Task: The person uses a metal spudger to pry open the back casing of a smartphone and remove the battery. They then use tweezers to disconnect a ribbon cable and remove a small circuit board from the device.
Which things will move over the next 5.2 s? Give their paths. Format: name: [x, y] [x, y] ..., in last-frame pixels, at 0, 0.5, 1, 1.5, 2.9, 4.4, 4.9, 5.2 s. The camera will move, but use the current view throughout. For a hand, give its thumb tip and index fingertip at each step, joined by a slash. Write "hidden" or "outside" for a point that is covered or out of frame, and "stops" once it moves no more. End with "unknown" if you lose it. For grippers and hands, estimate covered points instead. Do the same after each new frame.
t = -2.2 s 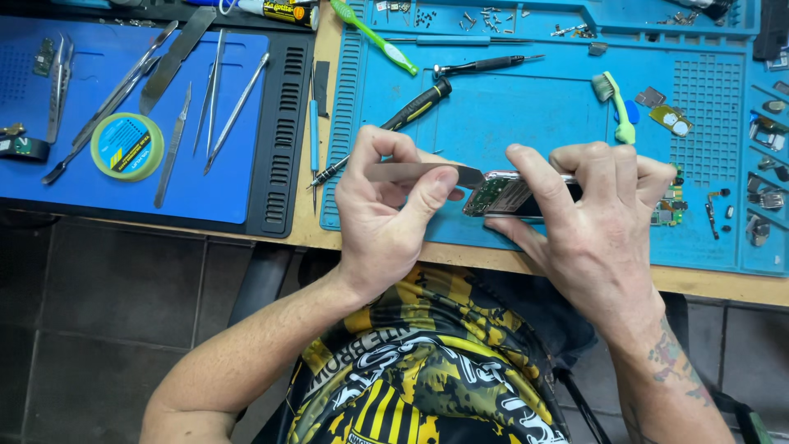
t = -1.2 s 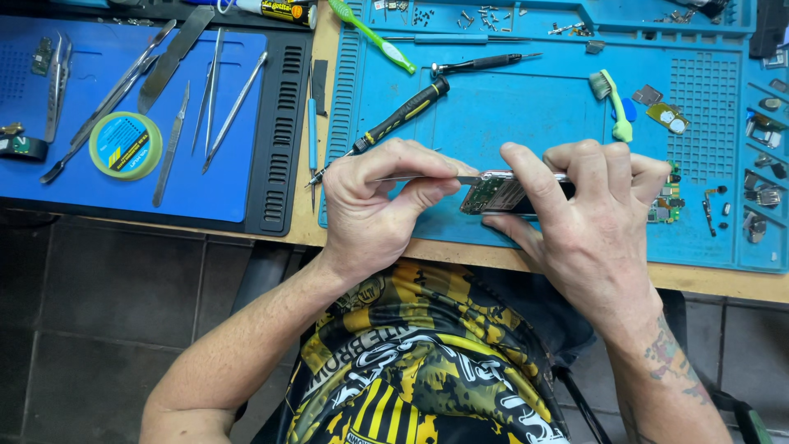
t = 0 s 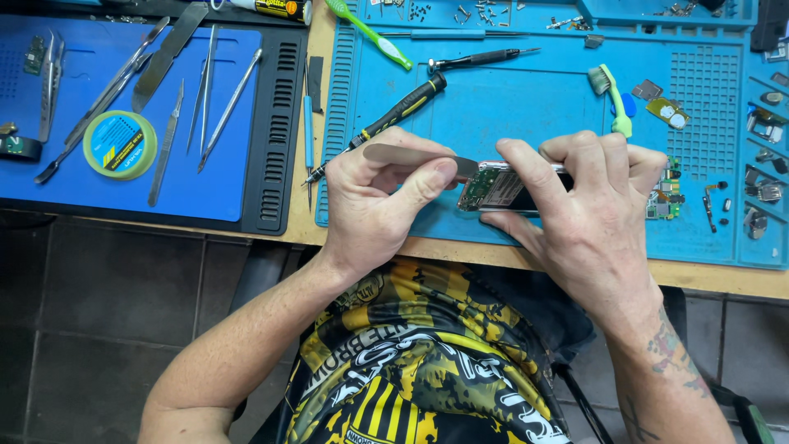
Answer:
flat metal spudger: [419, 157] [425, 150] [435, 151] [437, 145] [447, 142] [452, 148] [441, 139] [439, 138]
left hand: [450, 173]/[452, 168] [462, 166]/[460, 171] [474, 165]/[473, 176] [476, 167]/[482, 165] [482, 168]/[483, 171] [482, 162]/[485, 175] [466, 164]/[467, 178] [466, 164]/[466, 179]

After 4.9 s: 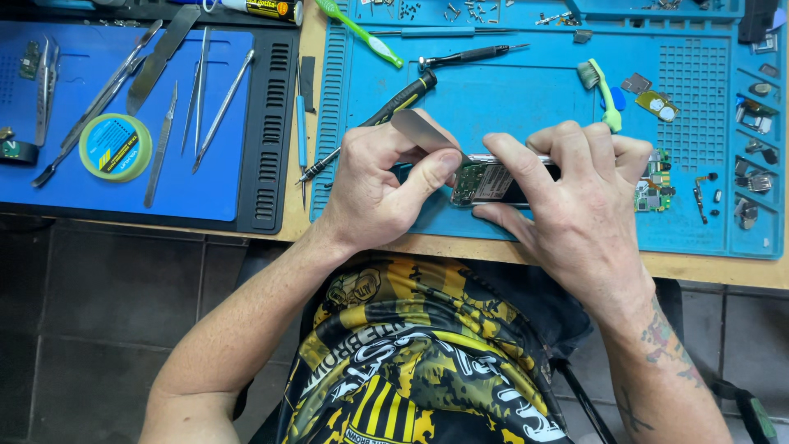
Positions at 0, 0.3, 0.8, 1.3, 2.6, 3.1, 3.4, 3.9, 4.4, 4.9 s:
flat metal spudger: [429, 134] [427, 134] [422, 139] [438, 154] [436, 151] [443, 131] [447, 135] [448, 137] [441, 131] [439, 140]
opened white smartphone: [525, 180] [522, 179] [522, 182] [552, 185] [552, 172] [537, 175] [536, 180] stops
small green circuit board: [467, 183] [466, 181] [462, 182] [486, 185] [483, 175] [463, 175] [467, 180] [479, 182] stops
left hand: [454, 159]/[455, 173] [454, 159]/[455, 174] [452, 161]/[453, 171] [467, 174]/[465, 180] [467, 167]/[468, 166] [464, 147]/[462, 161] [469, 153]/[469, 164] [473, 162]/[471, 174] [471, 159]/[466, 174] [470, 166]/[472, 177]
right hand: [470, 212]/[495, 144] [471, 212]/[495, 142] [463, 214]/[486, 143] outside unknown

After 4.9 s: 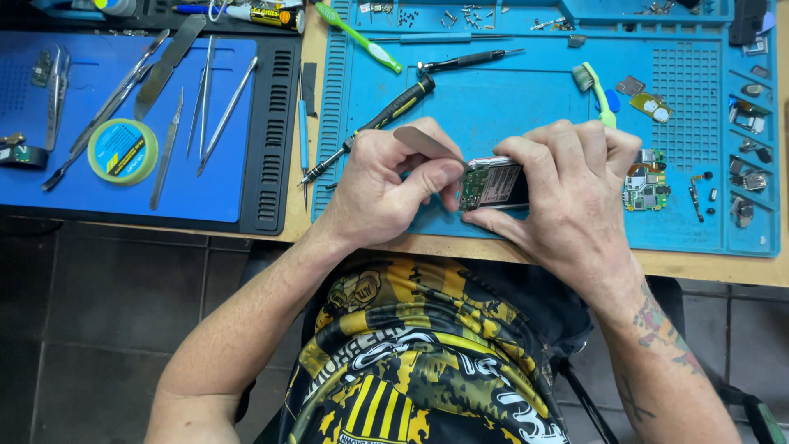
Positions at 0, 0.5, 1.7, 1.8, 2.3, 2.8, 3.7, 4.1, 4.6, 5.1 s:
flat metal spudger: [429, 146] [429, 142] [423, 142] [424, 144] [428, 153] [431, 161] [427, 155] [427, 169] stops
opened white smartphone: [521, 184] [520, 182] [517, 182] [517, 183] [528, 177] [528, 180] [531, 176] stops
small green circuit board: [472, 189] [472, 187] [470, 186] [469, 187] [479, 180] [477, 183] [484, 178] [493, 174] stops
left hand: [460, 170]/[462, 181] [460, 171]/[457, 192] [458, 171]/[448, 216] [459, 171]/[449, 213] [457, 172]/[463, 203] [456, 177]/[462, 192] [454, 173]/[458, 183] [464, 175]/[461, 197] [466, 172]/[456, 196] [468, 175]/[449, 201]
right hand: [457, 220]/[507, 154] [455, 219]/[509, 157] [455, 217]/[511, 160] [456, 217]/[512, 160] [460, 214]/[523, 156] [458, 218]/[520, 162] [461, 217]/[528, 154] stops

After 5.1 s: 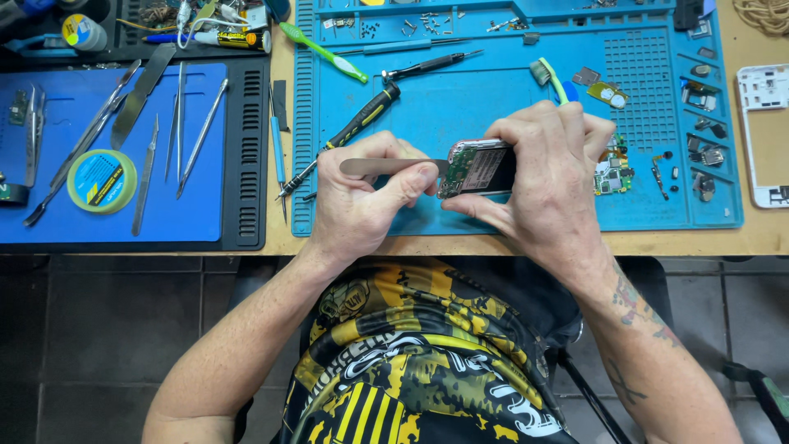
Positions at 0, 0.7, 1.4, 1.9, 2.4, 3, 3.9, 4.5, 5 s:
flat metal spudger: [393, 166] [393, 178] [427, 179] [428, 180] [430, 178] hidden hidden hidden hidden
opened white smartphone: [501, 169] [491, 176] [484, 178] stops
small green circuit board: [457, 170] [450, 182] stops
left hand: [433, 173]/[420, 201] [413, 191]/[416, 176] [426, 192]/[415, 190] [428, 190]/[416, 191] [429, 190]/[421, 193] [431, 190]/[421, 194] [401, 204]/[412, 203] [400, 207]/[408, 210] [425, 195]/[410, 202]
right hand: [436, 210]/[494, 146] [432, 217]/[487, 154] [433, 212]/[476, 157] stops

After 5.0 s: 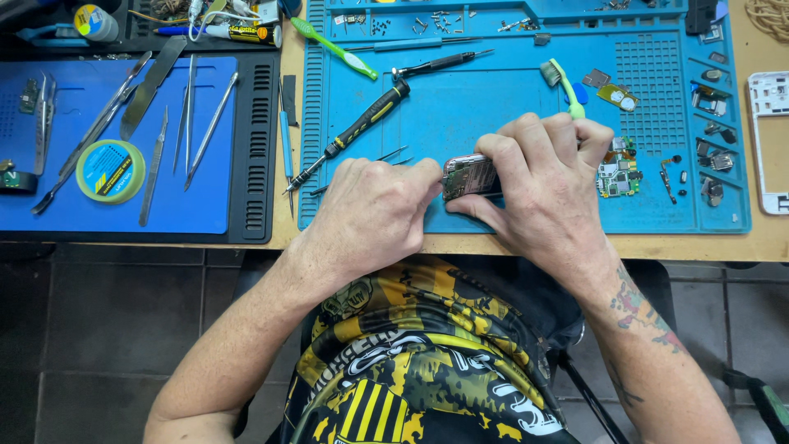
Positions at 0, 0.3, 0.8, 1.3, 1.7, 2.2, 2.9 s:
small green circuit board: [452, 180] [455, 179] [456, 179] [454, 178] [455, 178] [461, 206] [453, 180]
left hand: [432, 193]/[416, 200] [425, 194]/[417, 194] [432, 192]/[418, 196] [422, 197]/[414, 198] [439, 185]/[415, 216] [445, 199]/[410, 223] [452, 182]/[435, 177]
right hand: [437, 212]/[489, 156] [436, 213]/[490, 155] [437, 211]/[490, 153] [436, 210]/[489, 153] [437, 209]/[488, 152] [449, 190]/[488, 154] [440, 222]/[474, 130]

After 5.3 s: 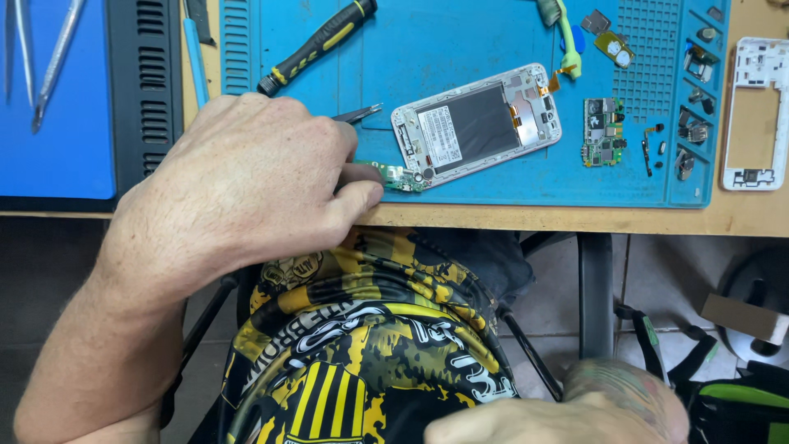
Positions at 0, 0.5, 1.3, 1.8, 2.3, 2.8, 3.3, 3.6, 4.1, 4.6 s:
flat metal spudger: hidden [360, 114] [353, 123] [377, 157] [387, 102] [411, 122] [419, 135] [431, 145] [432, 147] [426, 143]
opened white smartphone: [477, 125] [473, 117] [462, 119] stops
small green circuit board: [397, 178] [397, 178] [397, 178] [402, 175] [421, 150] [429, 159] [432, 167] [436, 169] stops
left hand: [362, 181]/[283, 204] [366, 123]/[335, 131] [362, 139]/[342, 138] [349, 157]/[345, 157] [383, 127]/[362, 132] [399, 143]/[386, 151] [410, 157]/[392, 158] [416, 167]/[411, 160] [423, 171]/[413, 161] [414, 165]/[408, 160]
right hand: [497, 425]/[542, 423] [422, 201]/[412, 150] [431, 199]/[429, 130] [395, 197]/[424, 175] [432, 178]/[443, 183] [437, 167]/[452, 180] [441, 183]/[452, 188] [442, 187]/[453, 188] [452, 188]/[460, 194] [447, 184]/[478, 195]

